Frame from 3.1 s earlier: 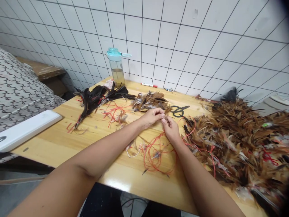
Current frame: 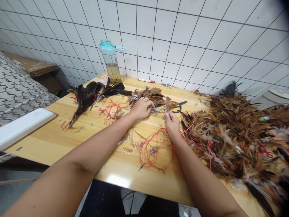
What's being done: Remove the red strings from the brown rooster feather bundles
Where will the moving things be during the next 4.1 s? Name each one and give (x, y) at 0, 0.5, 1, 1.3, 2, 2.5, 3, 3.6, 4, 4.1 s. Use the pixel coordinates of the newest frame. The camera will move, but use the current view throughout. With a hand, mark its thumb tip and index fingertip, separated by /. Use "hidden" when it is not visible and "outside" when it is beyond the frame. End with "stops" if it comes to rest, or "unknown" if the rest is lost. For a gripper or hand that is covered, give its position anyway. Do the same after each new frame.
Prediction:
small bunch of brown feathers: (169, 106) (170, 106) (172, 106) (163, 108) (170, 107) (162, 109) (172, 106) (166, 107) (165, 108) (167, 106)
left hand: (151, 108)/(153, 108) (156, 110)/(156, 111) (156, 111)/(157, 113) (158, 112)/(158, 113) (157, 116)/(157, 117) (159, 114)/(158, 115) (160, 116)/(160, 115) (158, 115)/(160, 114) (159, 113)/(160, 113) (160, 110)/(160, 110)
right hand: (166, 113)/(164, 117) (168, 113)/(165, 117) (169, 113)/(166, 116) (165, 115)/(162, 116) (167, 113)/(165, 117) (161, 116)/(160, 120) (168, 112)/(166, 115) (165, 115)/(164, 119) (162, 116)/(162, 120) (165, 114)/(165, 118)

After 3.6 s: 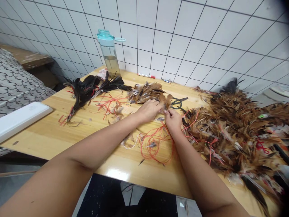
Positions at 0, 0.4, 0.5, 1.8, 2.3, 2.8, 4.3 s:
small bunch of brown feathers: (166, 103) (165, 104) (168, 102) (166, 103) (183, 102) (183, 101) (173, 101)
left hand: (159, 110)/(160, 110) (160, 109)/(160, 109) (160, 106)/(161, 106) (163, 109)/(160, 108) (157, 104)/(161, 102) (162, 103)/(164, 104) (155, 105)/(154, 105)
right hand: (166, 111)/(164, 115) (162, 112)/(162, 116) (165, 110)/(165, 115) (162, 110)/(163, 114) (178, 104)/(173, 108) (178, 104)/(173, 109) (169, 108)/(167, 111)

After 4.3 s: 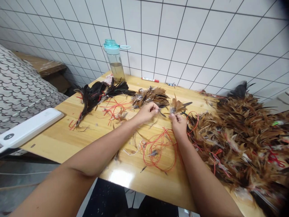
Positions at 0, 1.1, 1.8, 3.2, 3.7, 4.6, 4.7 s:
small bunch of brown feathers: (176, 107) (171, 108) (178, 107) (182, 107) (186, 108) (176, 108) (173, 108)
left hand: (158, 111)/(157, 111) (161, 116)/(163, 117) (162, 114)/(163, 114) (160, 110)/(163, 108) (164, 112)/(165, 114) (160, 117)/(160, 118) (160, 117)/(160, 117)
right hand: (172, 114)/(170, 117) (168, 116)/(169, 120) (171, 113)/(169, 116) (174, 112)/(172, 115) (178, 111)/(175, 115) (170, 115)/(168, 118) (167, 116)/(167, 120)

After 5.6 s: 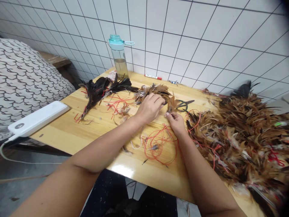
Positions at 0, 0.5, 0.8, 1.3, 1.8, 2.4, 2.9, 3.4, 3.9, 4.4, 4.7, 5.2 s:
small bunch of brown feathers: (172, 105) (168, 107) (166, 106) (167, 105) (176, 104) (179, 104) (175, 104) (172, 104) (165, 106) (175, 105) (176, 105) (174, 105)
left hand: (162, 105)/(163, 105) (166, 116)/(163, 117) (165, 113)/(162, 115) (166, 114)/(167, 113) (141, 94)/(139, 95) (147, 97)/(147, 97) (152, 112)/(151, 111) (156, 112)/(158, 113) (161, 113)/(161, 113) (156, 104)/(157, 105) (156, 108)/(155, 108) (154, 109)/(156, 109)
right hand: (166, 113)/(165, 117) (165, 116)/(162, 116) (163, 116)/(160, 117) (164, 116)/(163, 117) (171, 110)/(170, 114) (173, 109)/(172, 113) unknown

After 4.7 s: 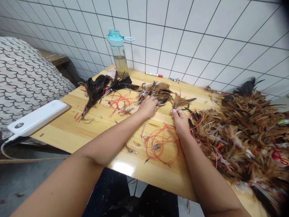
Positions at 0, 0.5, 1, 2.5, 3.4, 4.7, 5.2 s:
small bunch of brown feathers: (178, 103) (175, 103) (175, 103) (169, 105) (174, 103) (178, 104) (172, 104)
left hand: (158, 107)/(157, 106) (156, 108)/(157, 108) (155, 111)/(160, 111) (164, 111)/(163, 111) (161, 112)/(161, 114) (160, 113)/(161, 112) (161, 111)/(162, 111)
right hand: (172, 109)/(171, 112) (171, 110)/(170, 114) (171, 111)/(169, 114) (164, 115)/(165, 118) (169, 112)/(169, 115) (171, 109)/(170, 112) (168, 113)/(169, 117)

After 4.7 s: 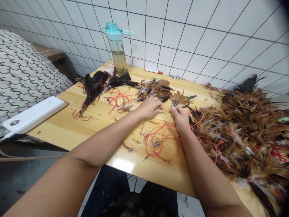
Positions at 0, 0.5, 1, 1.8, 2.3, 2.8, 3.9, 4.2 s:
small bunch of brown feathers: (178, 101) (172, 101) (170, 102) (172, 101) (170, 102) (170, 100) (177, 99) (179, 99)
single brown feather with gray fluff: hidden hidden hidden hidden hidden hidden (149, 92) (156, 104)
left hand: (160, 110)/(161, 109) (161, 108)/(162, 108) (165, 109)/(166, 108) (166, 109)/(168, 109) (166, 110)/(165, 112) (166, 109)/(168, 108) (148, 97)/(147, 99) (153, 103)/(154, 103)
right hand: (171, 106)/(170, 110) (168, 110)/(168, 114) (164, 112)/(166, 116) (167, 110)/(167, 112) (165, 113)/(162, 112) (165, 111)/(165, 113) (172, 106)/(171, 111) (172, 106)/(171, 110)

